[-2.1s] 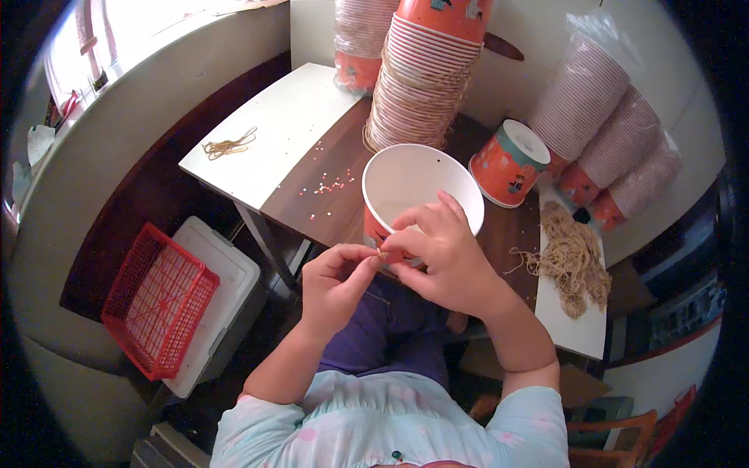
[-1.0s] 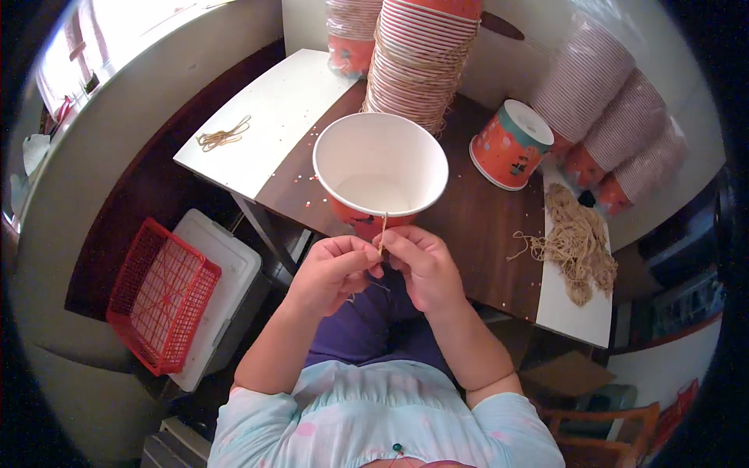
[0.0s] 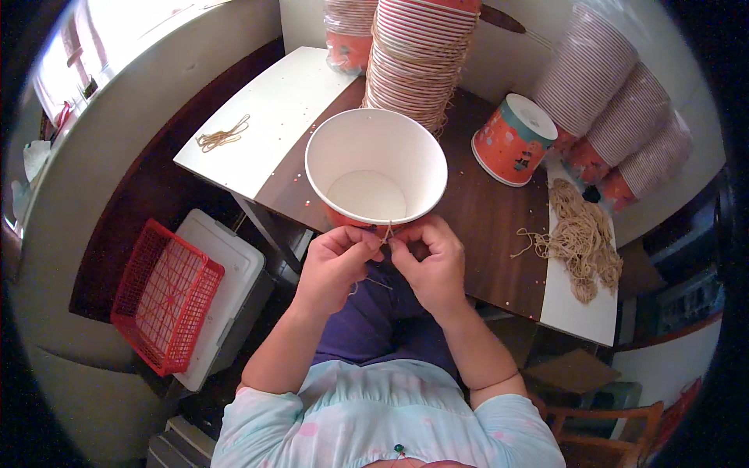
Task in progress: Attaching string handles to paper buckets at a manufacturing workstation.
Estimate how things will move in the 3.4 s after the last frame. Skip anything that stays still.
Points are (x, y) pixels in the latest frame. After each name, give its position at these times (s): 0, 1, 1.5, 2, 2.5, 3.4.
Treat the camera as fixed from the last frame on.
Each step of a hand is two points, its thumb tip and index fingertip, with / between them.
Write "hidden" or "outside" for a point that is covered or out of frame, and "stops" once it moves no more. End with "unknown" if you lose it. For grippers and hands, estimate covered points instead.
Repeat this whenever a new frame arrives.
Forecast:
orange paper bucket: (376, 172) (370, 174) (369, 173) (368, 180) (369, 179) (444, 186)
tan string handle: (386, 238) (385, 236) (382, 238) (364, 254) (398, 271) (436, 273)
left hand: (369, 239)/(372, 242) (367, 242)/(374, 241) (367, 246)/(372, 246) (358, 280)/(365, 278) (396, 318)/(397, 316) (367, 352)/(378, 348)
right hand: (395, 240)/(401, 238) (397, 236)/(401, 236) (387, 239)/(391, 236) (398, 259)/(405, 231) (392, 235)/(391, 229) (497, 266)/(509, 202)

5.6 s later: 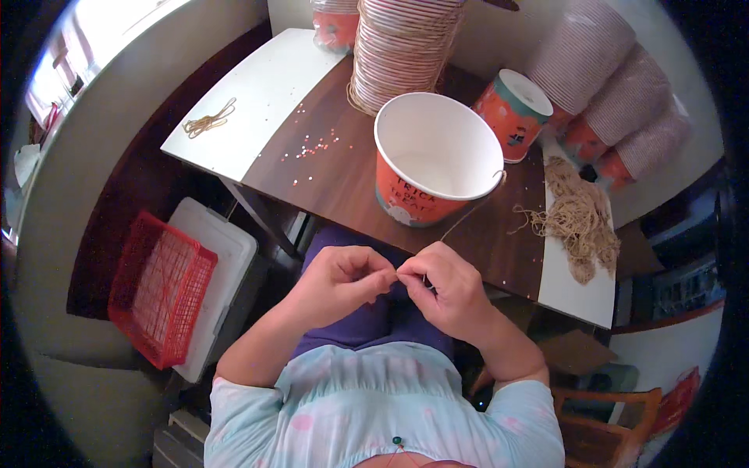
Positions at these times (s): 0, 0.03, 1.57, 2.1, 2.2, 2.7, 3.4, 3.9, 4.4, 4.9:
orange paper bucket: (435, 160) (435, 160) (435, 180) (436, 180) (437, 180) (445, 155) (461, 154) (444, 179) (454, 182) (424, 173)
tan string handle: (459, 222) (460, 222) (449, 218) (447, 219) (447, 219) (499, 140) (490, 124) (417, 217) (464, 187) (391, 230)
left hand: (388, 274)/(392, 280) (388, 275)/(391, 279) (366, 133)/(377, 132) (370, 136)/(378, 130) (372, 137)/(381, 131) (377, 182)/(385, 185) (408, 204)/(414, 197) (393, 215)/(397, 209) (386, 237)/(389, 229) (386, 238)/(378, 231)
right hand: (408, 276)/(410, 269) (409, 276)/(411, 269) (401, 140)/(401, 143) (399, 139)/(393, 140) (397, 137)/(392, 139) (414, 196)/(421, 161) (444, 233)/(446, 223) (447, 202)/(455, 192) (426, 243)/(434, 239) (407, 251)/(410, 238)

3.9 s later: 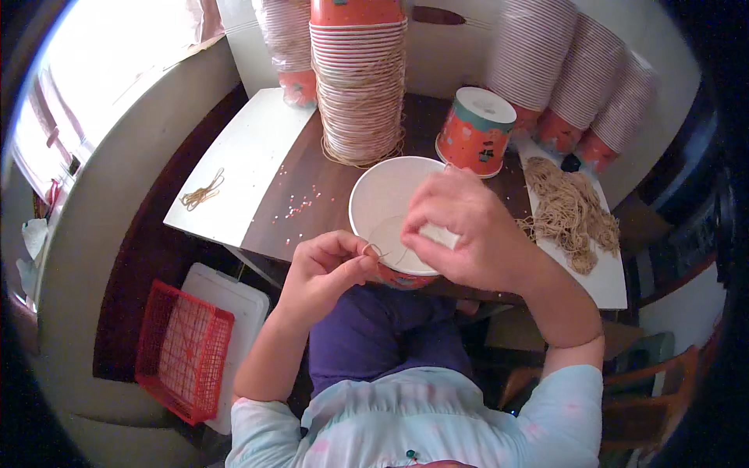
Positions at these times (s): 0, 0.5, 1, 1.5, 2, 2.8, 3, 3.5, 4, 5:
orange paper bucket: (404, 218) (412, 218) (389, 215) (339, 211) (338, 210) (338, 209) (338, 210) (337, 210) stops
tan string handle: (389, 256) (427, 220) (372, 270) (350, 251) (352, 247) (350, 235) (350, 235) (350, 233) (352, 232) (348, 242)
left hand: (368, 258)/(372, 252) (367, 278)/(366, 271) (370, 279)/(361, 273) (356, 275)/(349, 270) (356, 276)/(350, 268) (353, 276)/(347, 269) (356, 276)/(349, 270) (357, 276)/(350, 268) (357, 277)/(351, 267) (343, 270)/(344, 264)
right hand: (411, 238)/(416, 227) (402, 277)/(406, 273) (391, 286)/(391, 274) (369, 267)/(359, 264) (373, 260)/(367, 263) (374, 257)/(362, 258) (374, 258)/(365, 258) (373, 258)/(361, 260) (371, 260)/(361, 266) (372, 253)/(364, 253)

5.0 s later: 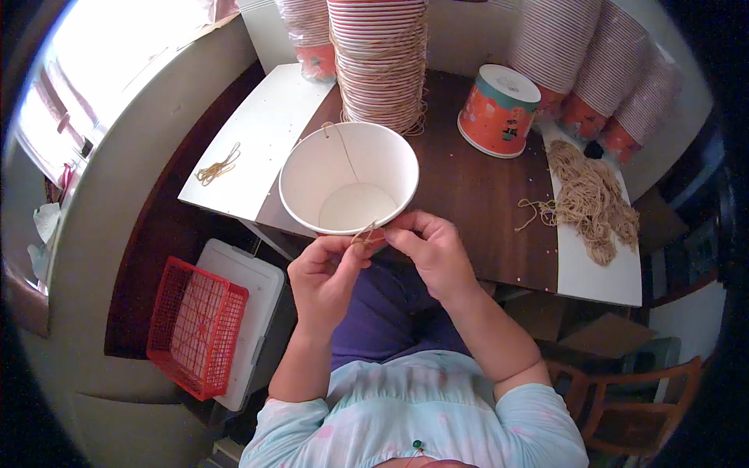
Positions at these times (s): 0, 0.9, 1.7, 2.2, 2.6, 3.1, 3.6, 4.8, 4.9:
orange paper bucket: (349, 181) (345, 185) (358, 191) (369, 186) (416, 199) (385, 144) outside outside outside
tan string handle: (365, 216) (357, 222) (337, 233) (333, 218) (362, 241) (469, 233) (421, 52) (414, 26) hidden
orange paper bucket: (500, 110) (500, 110) (500, 110) (500, 110) (500, 110) (500, 110) (500, 110) (488, 96) (494, 101)
left hand: (359, 245)/(360, 240) (352, 253)/(349, 245) (335, 265)/(330, 262) (320, 244)/(322, 243) (340, 262)/(340, 261) (318, 216)/(324, 171) (316, 27)/outside (378, 139)/(366, 111) (400, 180)/(396, 157)
right hand: (390, 229)/(381, 229) (391, 240)/(400, 228) (374, 256)/(377, 247) (385, 247)/(376, 237) (436, 145)/(445, 115) (485, 195)/(477, 125) outside (510, 102)/(518, 84) (515, 113)/(522, 101)

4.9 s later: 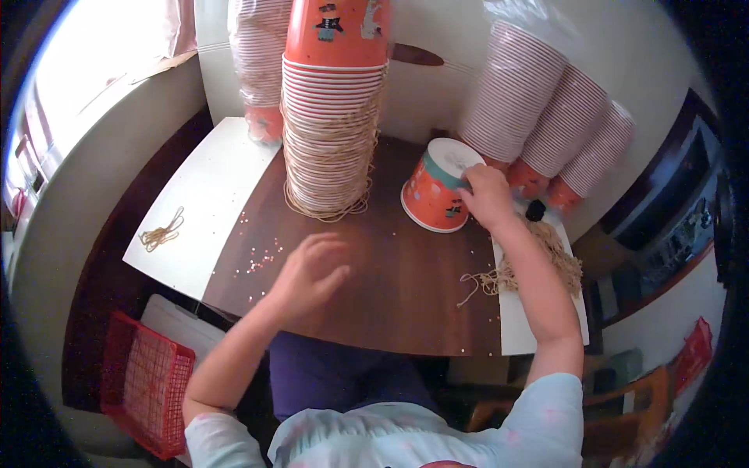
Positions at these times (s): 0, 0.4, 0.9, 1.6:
orange paper bucket: (441, 185) (427, 195) (449, 199) (465, 226)
orange paper bucket: hidden (396, 236) (412, 242) (424, 171)
left hand: (344, 268)/(339, 243) (396, 240)/(397, 232) (403, 244)/(407, 251) (385, 189)/(392, 201)
right hand: (460, 189)/(467, 176) (467, 189)/(477, 178) (490, 177)/(495, 173) (511, 269)/(499, 254)

